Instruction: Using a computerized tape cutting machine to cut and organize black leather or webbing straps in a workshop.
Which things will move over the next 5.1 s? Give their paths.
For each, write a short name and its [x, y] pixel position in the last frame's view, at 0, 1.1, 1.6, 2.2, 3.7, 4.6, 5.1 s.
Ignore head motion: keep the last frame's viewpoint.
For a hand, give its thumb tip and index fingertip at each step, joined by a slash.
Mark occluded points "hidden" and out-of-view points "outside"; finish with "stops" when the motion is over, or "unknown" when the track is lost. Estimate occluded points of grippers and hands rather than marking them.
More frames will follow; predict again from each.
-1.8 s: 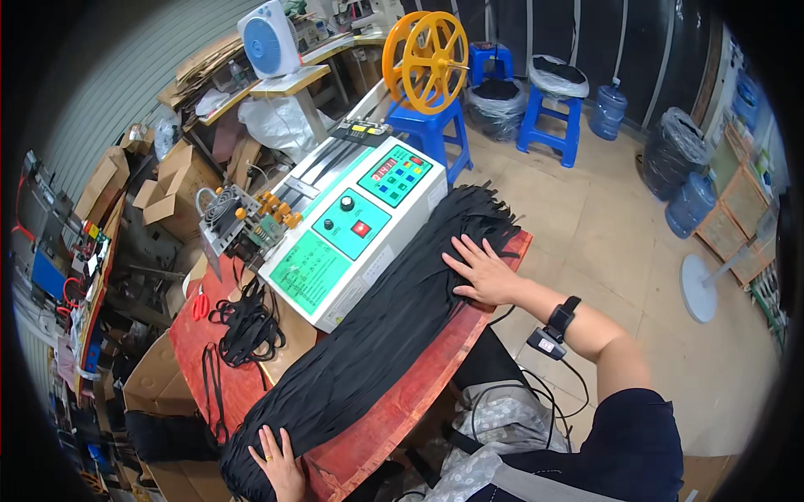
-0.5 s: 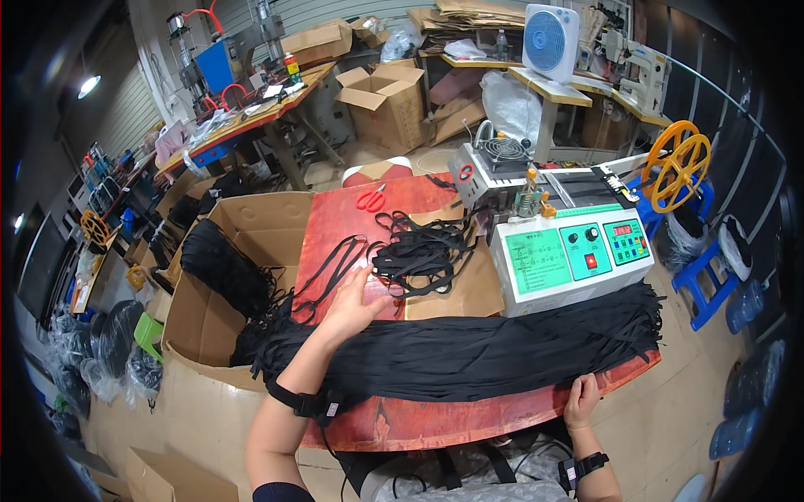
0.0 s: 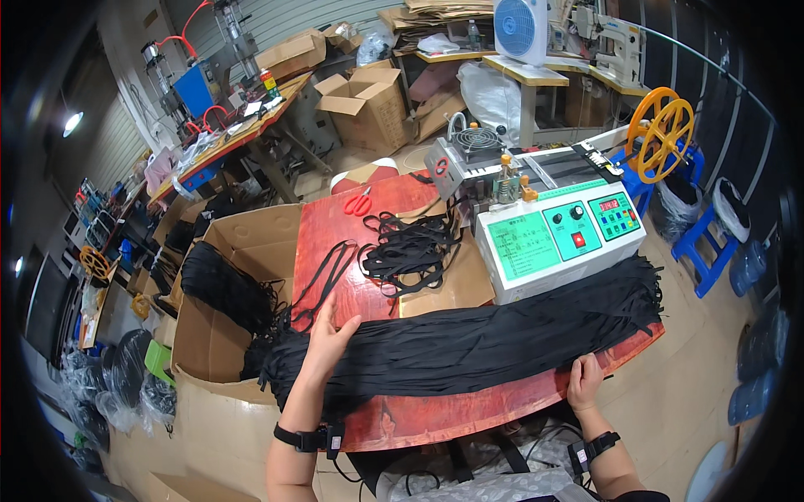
bunch of black straps: [408, 248] [408, 248] [383, 265] [324, 289] [304, 301] [244, 129] [444, 333]
left hand: [360, 319]/[334, 292] [443, 245]/[424, 194] [421, 286]/[410, 249] [327, 268]/[331, 263] [314, 272]/[324, 267] [235, 210]/[237, 204] [226, 345]/[233, 333]
right hand: [578, 360]/[579, 365] [572, 370]/[576, 373] [574, 369]/[576, 372] [567, 363]/[566, 367] [267, 261]/[271, 265] unknown

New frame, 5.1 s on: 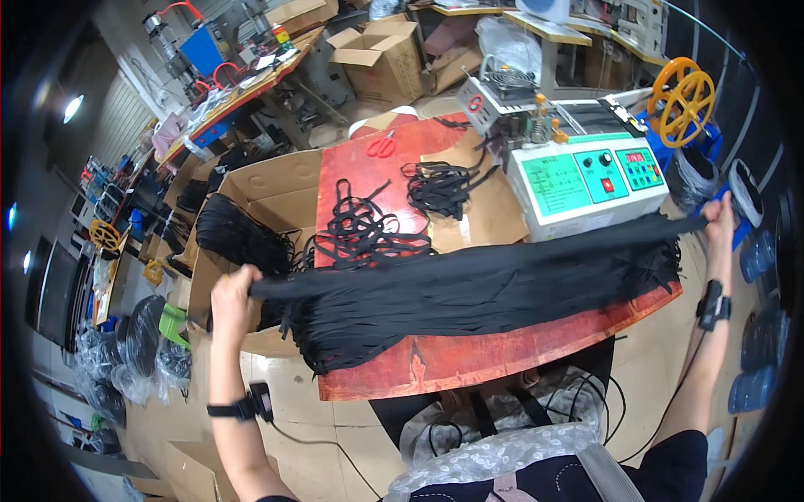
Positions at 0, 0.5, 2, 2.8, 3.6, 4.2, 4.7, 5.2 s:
bunch of black straps: [484, 261] [500, 305] hidden hidden hidden hidden hidden hidden
bunch of black straps: [440, 186] [440, 186] [440, 186] [440, 186] [437, 194] [360, 227] [332, 239] [261, 243]
left hand: [244, 292]/[253, 278] [298, 342]/[302, 324] [368, 223]/[368, 213] [394, 297]/[394, 291] [443, 224]/[428, 175] [392, 230]/[381, 186] [359, 234]/[354, 224] [234, 188]/[246, 184]
right hand: [726, 188]/[720, 205] [691, 225]/[683, 234] [624, 286]/[628, 271] [622, 286]/[626, 275] [624, 291]/[627, 279] [625, 290]/[628, 278] stops

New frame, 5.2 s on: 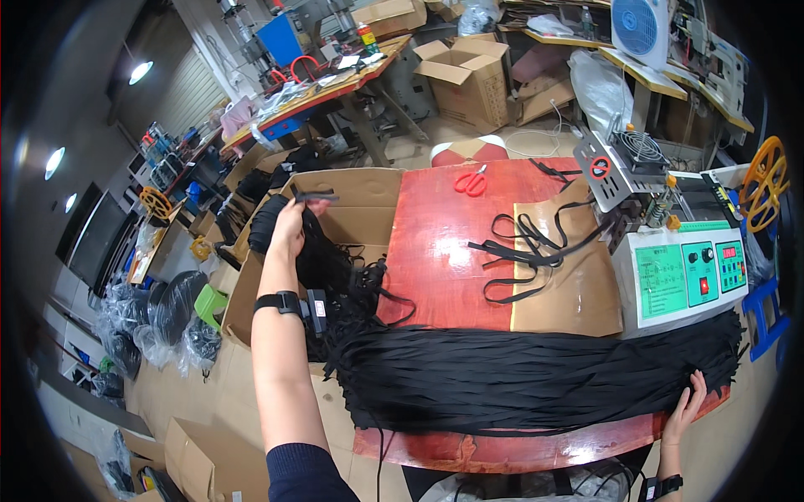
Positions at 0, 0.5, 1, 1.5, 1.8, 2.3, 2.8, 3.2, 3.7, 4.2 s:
bunch of black straps: [327, 266] [336, 238] [548, 244] [613, 361] [594, 454] [590, 422] [572, 423] hidden hidden hidden
bunch of black straps: [528, 251] [528, 251] [528, 251] [528, 251] [528, 251] [528, 251] [528, 251] [528, 251] [528, 251] [502, 255]
left hand: [306, 199]/[320, 196] [329, 115]/[361, 107] [488, 272]/[491, 235] [334, 325]/[341, 311] [341, 407]/[343, 404] [354, 401]/[353, 390] [350, 419]/[355, 399] [419, 285]/[406, 236] [576, 249]/[555, 189] [535, 253]/[530, 241]
right hand: [690, 390]/[694, 377] [556, 303]/[552, 255] [677, 85]/[650, 101] unknown

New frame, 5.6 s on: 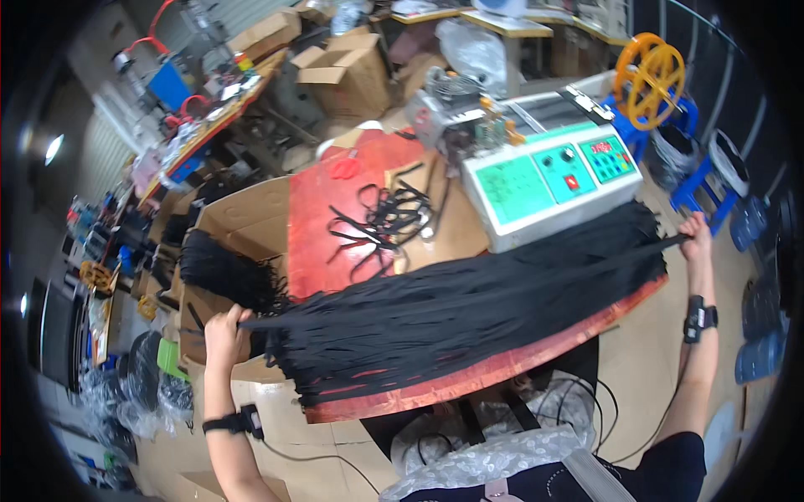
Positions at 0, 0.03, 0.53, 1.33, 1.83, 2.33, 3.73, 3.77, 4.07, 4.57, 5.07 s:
bunch of black straps: [471, 292] [474, 299] [479, 337] hidden hidden hidden hidden hidden hidden hidden hidden
bunch of black straps: [387, 222] [387, 222] [387, 222] [387, 222] [382, 219] [259, 298] hidden hidden hidden hidden hidden
single black strap: hidden hidden hidden hidden hidden hidden [382, 162] [377, 164] [314, 202] [328, 189] [399, 172]
left hand: [246, 312]/[239, 317] [251, 322]/[243, 327] [278, 381]/[270, 366] [415, 214]/[382, 166] [395, 233]/[386, 215] [256, 273]/[248, 273] [379, 162]/[382, 171] [375, 165]/[377, 173] [309, 171]/[312, 182] [308, 149]/[322, 150] [395, 140]/[406, 146]
right hand: [693, 202]/[689, 208] [690, 210]/[685, 216] [666, 212]/[658, 218] [631, 270]/[638, 252] [630, 270]/[635, 253] [625, 270]/[629, 256] [579, 309]/[586, 291] stops

